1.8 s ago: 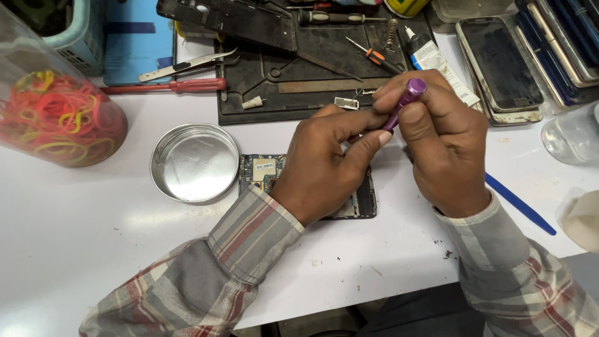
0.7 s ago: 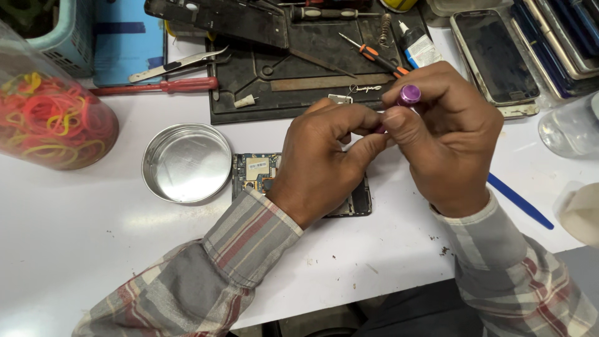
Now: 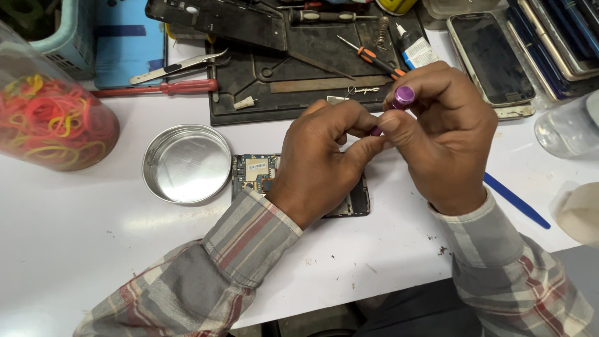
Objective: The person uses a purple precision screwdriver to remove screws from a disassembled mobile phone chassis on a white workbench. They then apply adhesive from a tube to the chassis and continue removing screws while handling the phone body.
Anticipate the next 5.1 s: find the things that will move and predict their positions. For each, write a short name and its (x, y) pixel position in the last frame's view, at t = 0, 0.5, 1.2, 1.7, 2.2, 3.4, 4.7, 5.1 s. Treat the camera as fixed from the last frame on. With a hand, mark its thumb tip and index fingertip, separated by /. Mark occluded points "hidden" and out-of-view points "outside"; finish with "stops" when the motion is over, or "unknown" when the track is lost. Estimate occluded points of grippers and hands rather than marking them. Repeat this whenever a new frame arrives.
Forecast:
purple precision screwdriver: (388, 116) (380, 117) (389, 112) (387, 116) (376, 103) (306, 62) (298, 49) (275, 42)
left hand: (389, 141)/(377, 131) (386, 140)/(374, 126) (382, 142)/(377, 126) (376, 142)/(374, 127) (373, 134)/(371, 118) (315, 89)/(318, 79) (308, 74)/(310, 70) (284, 60)/(286, 53)
right hand: (385, 112)/(396, 97) (392, 119)/(388, 93) (384, 111)/(401, 89) (392, 109)/(395, 86) (420, 91)/(395, 65) (362, 157)/(354, 148) (384, 139)/(388, 129) (384, 130)/(394, 126)

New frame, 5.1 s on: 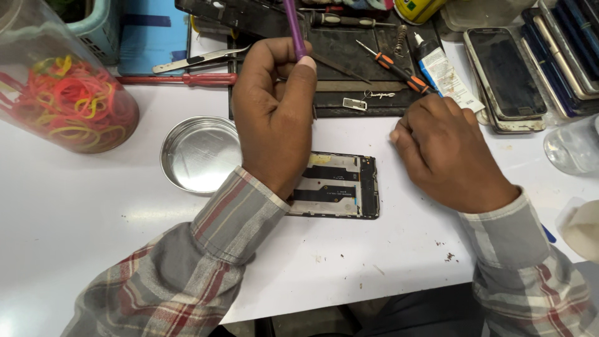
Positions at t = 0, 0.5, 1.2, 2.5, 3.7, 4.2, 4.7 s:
purple precision screwdriver: (299, 43) (294, 34) (269, 31) (291, 35) (278, 28) (318, 47) (399, 64)
left hand: (306, 61)/(308, 54) (305, 57)/(308, 51) (280, 51)/(281, 43) (302, 58)/(298, 49) (288, 48)/(285, 41) (325, 68)/(324, 54) (369, 179)/(362, 109)
right hand: (396, 137)/(405, 134) (360, 100)/(370, 94) (325, 98)/(334, 93) (345, 112)/(324, 105) (347, 113)/(327, 104) (366, 62)/(356, 50) (399, 46)/(401, 59)

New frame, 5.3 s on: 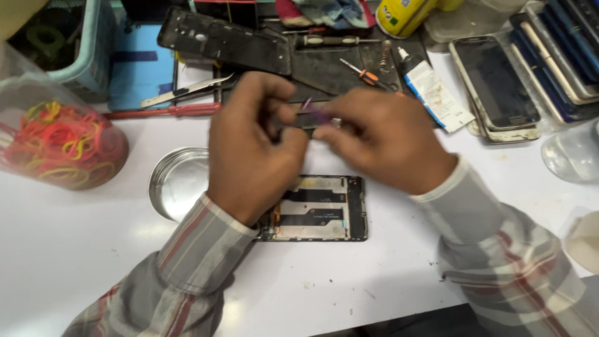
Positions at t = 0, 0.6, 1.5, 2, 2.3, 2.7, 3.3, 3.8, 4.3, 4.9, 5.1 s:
purple precision screwdriver: (321, 116) (337, 169) stops
adhesive tube: (431, 91) (418, 74) (348, 73) (348, 73) (347, 74) (347, 74) (347, 74) (346, 75) (345, 77) (343, 81) (342, 81)
small white tube cap: (247, 124) (247, 124) (263, 76) (272, 82) (274, 83) (273, 82) (274, 82) (274, 83) (273, 86) (278, 90) (278, 89)
left hand: (294, 125)/(289, 94) (219, 116)/(218, 99) (269, 79)/(268, 69) (279, 84)/(280, 72) (282, 85)/(280, 75) (281, 86)/(280, 74) stops
right hand: (323, 138)/(326, 113) (404, 83)/(428, 56) (351, 84)/(352, 61) (353, 83)/(353, 61) (353, 87)/(351, 62) (352, 88)/(350, 63) (353, 87)/(351, 62) (352, 87)/(351, 63) (351, 91)/(348, 64) (346, 93)/(344, 64) (346, 95)/(341, 64)

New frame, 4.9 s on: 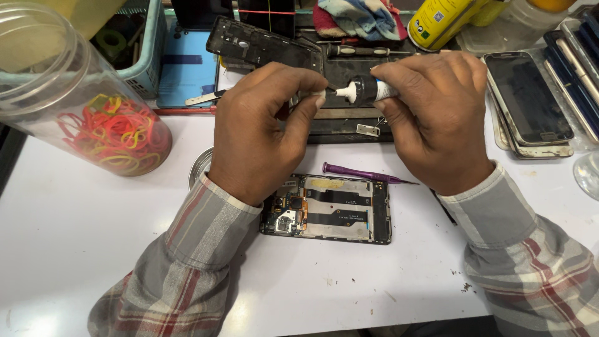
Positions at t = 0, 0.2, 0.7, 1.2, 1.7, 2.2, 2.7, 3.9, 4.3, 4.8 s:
adhesive tube: (383, 90) (382, 90) (385, 92) (384, 95) (385, 94) (385, 95) (382, 99) (370, 98) (368, 102) (375, 97)
small white tube cap: (316, 95) (315, 95) (315, 87) (315, 89) (316, 87) (314, 88) (317, 98) (332, 100) (331, 104) (343, 96)
left hand: (317, 96)/(321, 86) (318, 96)/(321, 83) (329, 93)/(332, 79) (328, 95)/(334, 78) (329, 94)/(335, 76) (327, 94)/(334, 80) (329, 101)/(338, 90) (331, 93)/(321, 106) (321, 100)/(314, 112) (329, 93)/(320, 98)
right hand: (379, 101)/(379, 74) (379, 103)/(377, 74) (385, 101)/(379, 73) (387, 100)/(379, 77) (389, 99)/(381, 75) (389, 102)/(381, 79) (384, 102)/(379, 82) (362, 110)/(362, 88) (358, 114)/(356, 89) (367, 107)/(366, 82)

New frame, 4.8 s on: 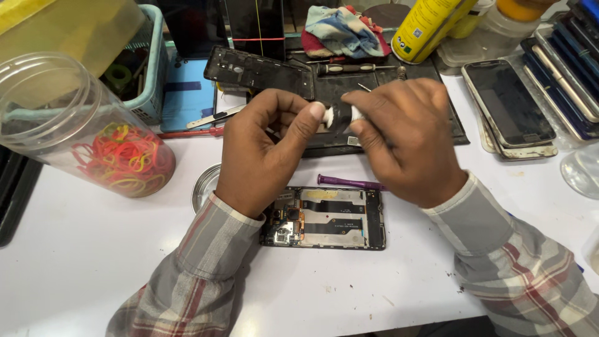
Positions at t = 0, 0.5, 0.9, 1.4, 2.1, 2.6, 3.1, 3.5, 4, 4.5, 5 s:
purple precision screwdriver: (360, 184) (360, 184) (360, 184) (345, 187) (403, 117) (409, 169) (411, 172) (403, 182) (397, 186) (398, 185) (392, 176)
adhesive tube: (356, 115) (445, 87) (447, 117) stops
small white tube cap: (325, 116) (414, 75) (410, 86) stops
disassembled phone chassis: (323, 217) (323, 217) (323, 217) (323, 217) (323, 217) (345, 234) (345, 237) (340, 234) stops
left hand: (318, 111)/(311, 115) (330, 174)/(325, 156) (313, 177)/(316, 160) (315, 180)/(316, 160) (341, 216)/(345, 188) (365, 272)/(358, 208) (351, 283)/(350, 215) (345, 279)/(341, 217) (347, 280)/(342, 214) (346, 278)/(340, 213) (348, 275)/(342, 207)
right hand: (356, 121)/(353, 98) (438, 87)/(448, 72) (359, 173)/(357, 163) (360, 190)/(357, 181) (395, 128)/(398, 122) (388, 184)/(404, 179) (386, 190)/(404, 183) (380, 203)/(394, 196) (376, 217)/(387, 199) (408, 202)/(393, 195) (402, 193)/(390, 182)

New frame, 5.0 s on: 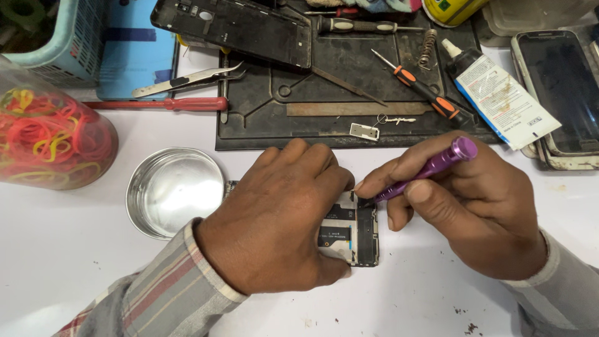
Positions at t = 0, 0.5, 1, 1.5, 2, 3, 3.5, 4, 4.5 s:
purple precision screwdriver: (416, 175) (422, 190) (391, 200) (377, 222) (398, 182) (401, 183) (400, 208) (392, 222) (382, 111)
disassembled phone chassis: (332, 227) (328, 218) (323, 205) (319, 186) (320, 186) (324, 184) (329, 178) stops
left hand: (340, 275)/(340, 194) (337, 267)/(334, 189) (335, 252)/(327, 175) (331, 229)/(320, 158) (337, 230)/(324, 154) (337, 226)/(329, 150) (339, 220)/(327, 147) (336, 219)/(325, 149) (339, 215)/(330, 144)
right hand: (419, 188)/(405, 172) (406, 210)/(409, 188) (378, 222)/(374, 205) (370, 229)/(365, 218) (392, 201)/(384, 186) (397, 198)/(393, 187) (388, 218)/(383, 205) (371, 217)/(382, 200) (373, 115)/(390, 118)

